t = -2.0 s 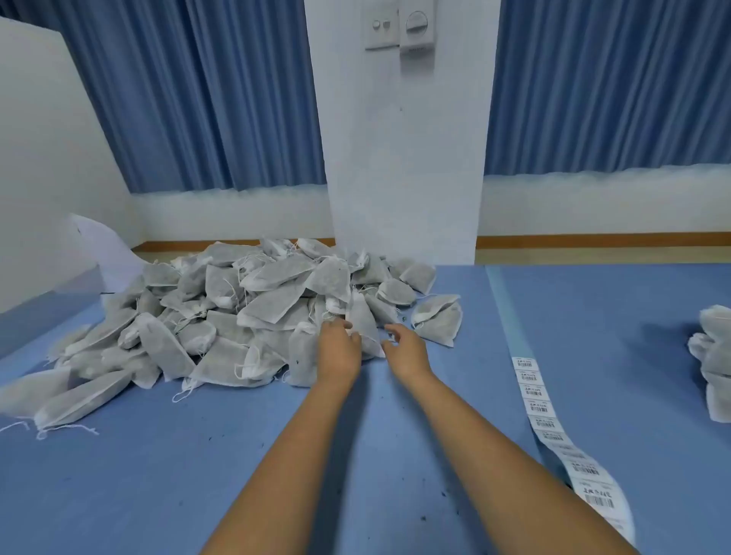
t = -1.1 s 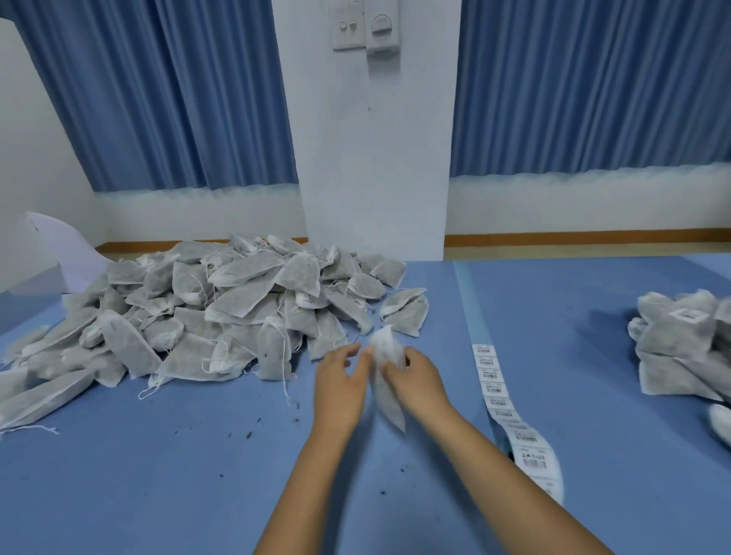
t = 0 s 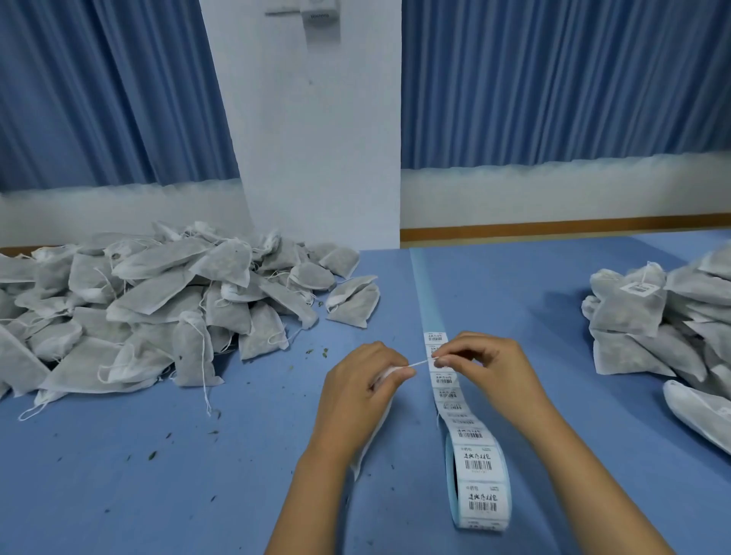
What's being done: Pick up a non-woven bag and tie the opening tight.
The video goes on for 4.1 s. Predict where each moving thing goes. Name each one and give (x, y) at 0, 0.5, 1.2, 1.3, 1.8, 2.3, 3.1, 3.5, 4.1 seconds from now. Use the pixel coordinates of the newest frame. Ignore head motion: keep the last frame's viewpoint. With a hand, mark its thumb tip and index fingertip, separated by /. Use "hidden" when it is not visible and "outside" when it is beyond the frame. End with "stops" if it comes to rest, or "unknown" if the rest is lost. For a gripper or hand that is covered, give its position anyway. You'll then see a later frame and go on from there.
white non-woven drawstring bag: (375, 421) (394, 419) (396, 433) (397, 435) (406, 425) (406, 421) (413, 432) (411, 429) (404, 431)
left hand: (412, 362)/(408, 376) (412, 357)/(428, 343) (440, 380)/(446, 385) (441, 379)/(445, 385) (433, 369)/(437, 373) (430, 367)/(434, 371) (432, 363)/(446, 367) (415, 381)/(446, 358) (408, 382)/(431, 354)
right hand: (437, 358)/(433, 360) (444, 368)/(440, 367) (434, 370)/(437, 373) (436, 371)/(440, 372) (435, 369)/(435, 368) (432, 369)/(438, 376) (440, 362)/(442, 368) (451, 357)/(450, 362) (475, 343)/(472, 352)

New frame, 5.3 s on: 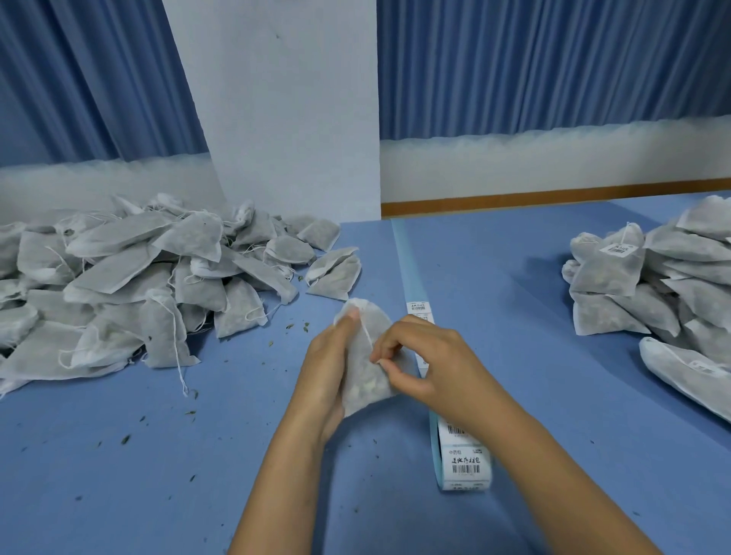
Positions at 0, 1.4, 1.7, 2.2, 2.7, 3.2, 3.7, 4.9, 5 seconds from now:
white non-woven drawstring bag: (364, 357) (402, 281) (407, 284) (373, 274) (357, 293) (366, 294) (365, 317) (381, 328) (384, 328)
white barcode sticker: (418, 308) (414, 304) (413, 307) (395, 293) (391, 313) (398, 314) (438, 285) (394, 328) (395, 329)
left hand: (363, 316)/(380, 331) (406, 306)/(409, 288) (415, 305)/(416, 297) (379, 288)/(384, 291) (377, 312)/(387, 307) (389, 313)/(391, 306) (365, 304)/(369, 296) (390, 321)/(379, 322) (392, 323)/(386, 320)
right hand: (385, 361)/(383, 362) (416, 314)/(418, 309) (416, 305)/(413, 303) (419, 309)/(414, 309) (406, 283)/(405, 316) (404, 312)/(403, 312) (443, 287)/(440, 287) (398, 330)/(409, 313) (397, 332)/(411, 320)

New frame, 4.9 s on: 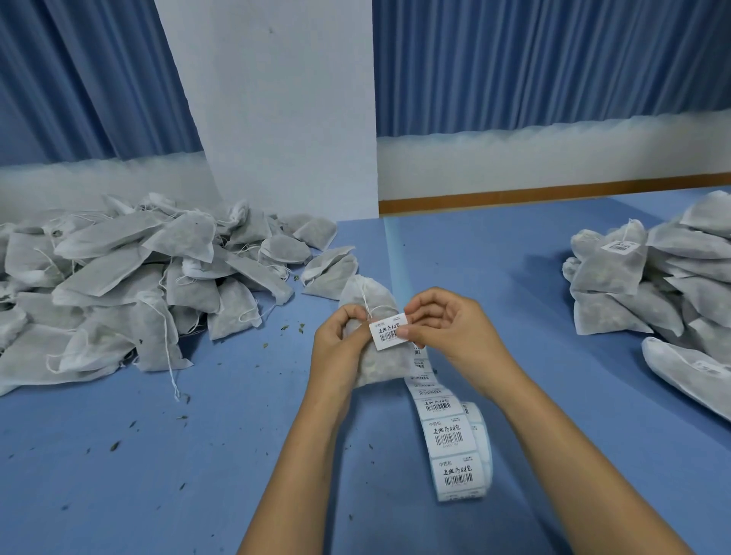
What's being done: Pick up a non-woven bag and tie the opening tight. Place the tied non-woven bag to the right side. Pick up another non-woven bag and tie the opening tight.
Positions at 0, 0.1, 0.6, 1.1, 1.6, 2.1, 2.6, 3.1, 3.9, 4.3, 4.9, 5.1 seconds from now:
white non-woven drawstring bag: (375, 332) (377, 332) (386, 331) (394, 331) (475, 277) (701, 271) outside outside stops
white non-woven drawstring bag: (184, 236) (184, 236) (184, 236) (184, 236) (184, 236) (184, 236) (184, 236) (184, 236) (184, 236) (191, 252) (139, 319) (130, 347)
bunch of white non-woven bags: (158, 285) (158, 285) (158, 285) (158, 285) (158, 285) (158, 285) (158, 285) (158, 285) (198, 286) (207, 300) (187, 365) (176, 383)
white barcode sticker: (388, 331) (390, 332) (394, 334) (399, 332) (477, 280) (708, 270) outside outside stops
left hand: (386, 323)/(374, 324) (388, 325)/(381, 322) (395, 327)/(396, 310) (389, 324)/(375, 291) (478, 259)/(476, 288) (728, 260)/(689, 261) outside (477, 224)/(501, 229) (133, 198)/(128, 197) (172, 243)/(171, 261) (136, 278)/(148, 300) (105, 299)/(119, 317)
right hand: (394, 333)/(405, 314) (393, 334)/(407, 322) (390, 330)/(415, 324) (401, 320)/(406, 319) (491, 285)/(488, 288) outside outside (486, 237)/(475, 232) (271, 231)/(296, 227) (218, 254)/(229, 247) (191, 300)/(200, 288) (186, 314)/(208, 299)

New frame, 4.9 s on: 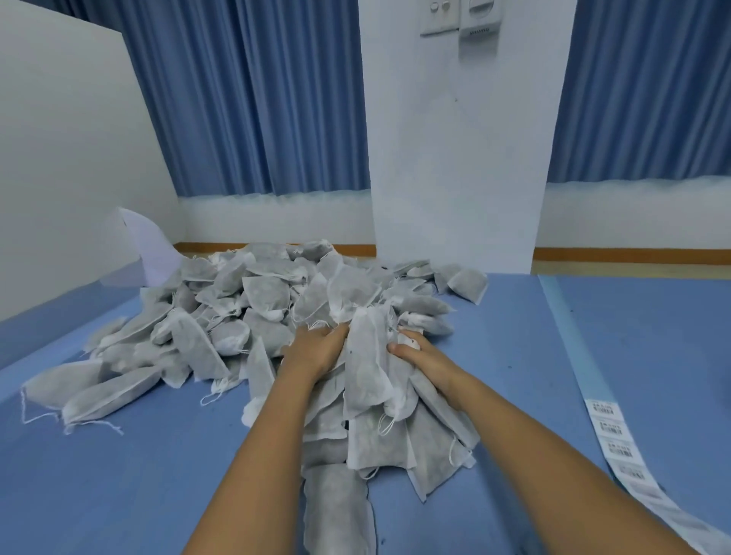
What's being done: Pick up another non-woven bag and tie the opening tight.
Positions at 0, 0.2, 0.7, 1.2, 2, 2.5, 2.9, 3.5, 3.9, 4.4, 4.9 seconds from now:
white non-woven drawstring bag: (368, 360) (361, 386) (387, 444) (395, 519) (591, 431) (618, 445) (662, 476) (665, 517) (686, 520) (694, 510) (704, 510)
bunch of white non-woven bags: (365, 400) (357, 417) (341, 411) stops
left hand: (349, 317)/(341, 333) (324, 331)/(320, 345) (357, 339)/(352, 332) (329, 346)/(345, 344) (632, 366)/(636, 390) (676, 424)/(660, 427) (660, 430)/(687, 449) (657, 445)/(669, 445) (675, 447)/(698, 459) (653, 420)/(667, 426) (657, 416)/(679, 429)
right hand: (387, 343)/(388, 331) (386, 358)/(394, 343) (358, 346)/(373, 372) (367, 435)/(358, 396) (654, 395)/(619, 351) (689, 422)/(698, 429) (685, 429)/(688, 433) (680, 442)/(678, 442) (671, 432)/(679, 438) (657, 434)/(662, 445) (667, 427)/(669, 440)

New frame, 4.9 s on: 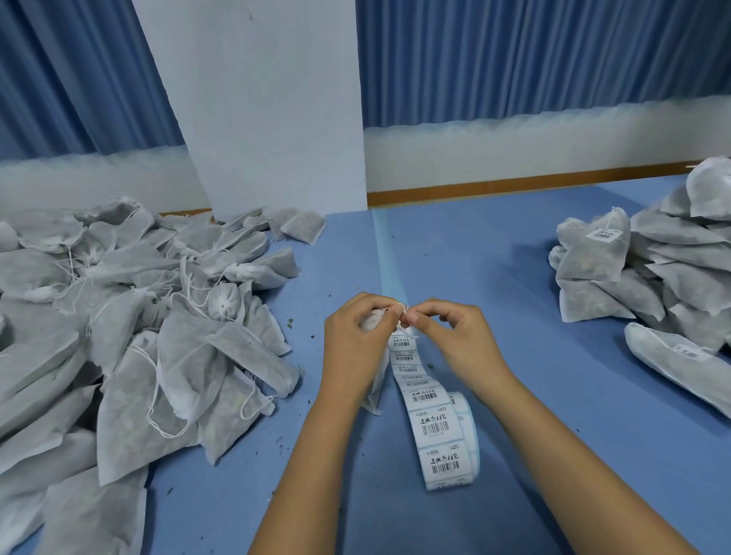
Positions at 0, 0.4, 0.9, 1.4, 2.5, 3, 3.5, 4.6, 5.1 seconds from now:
white non-woven drawstring bag: (376, 368) (373, 367) (373, 368) hidden (361, 378) (370, 365) (371, 365) (371, 374) (355, 379)
left hand: (398, 307)/(406, 312) (394, 303)/(397, 310) (394, 307)/(397, 314) (409, 316)/(411, 320) (399, 327)/(404, 324) (408, 323)/(413, 326) (398, 315)/(403, 317) (387, 326)/(414, 311) (392, 326)/(398, 302)
right hand: (403, 314)/(399, 323) (407, 314)/(402, 313) (415, 308)/(419, 306) (406, 319)/(405, 304) (414, 320)/(413, 325) (415, 316)/(415, 321) (406, 316)/(410, 323) (422, 309)/(418, 319) (455, 290)/(450, 297)

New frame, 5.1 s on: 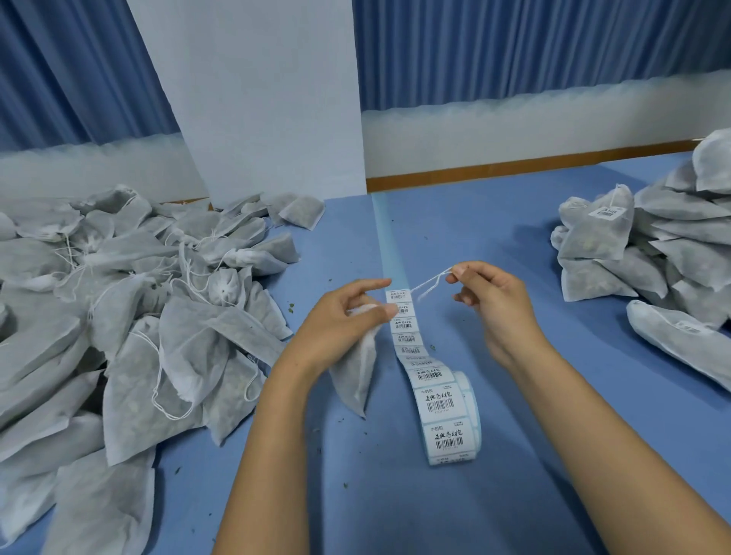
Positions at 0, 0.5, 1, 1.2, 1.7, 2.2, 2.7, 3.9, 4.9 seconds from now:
white non-woven drawstring bag: (356, 360) (352, 321) (358, 307) (344, 294) (341, 286) (383, 274) (375, 275) (333, 268) (344, 298)
white barcode sticker: (399, 295) (399, 295) (399, 295) (399, 295) (399, 295) (398, 302) (392, 293) (363, 274) (422, 276)
left hand: (393, 307)/(399, 283) (343, 284)/(339, 310) (363, 297)/(354, 290) (348, 290)/(307, 246) (345, 302)/(353, 294) (395, 308)/(393, 301) (391, 292)/(389, 291) (352, 275)/(351, 265) (348, 299)/(356, 275)
right hand: (456, 270)/(451, 277) (398, 278)/(396, 280) (391, 296)/(386, 304) (406, 306)/(426, 299) (388, 316)/(404, 297) (394, 316)/(405, 277) (401, 296)/(404, 287) (407, 271)/(412, 290) (434, 281)/(440, 295)

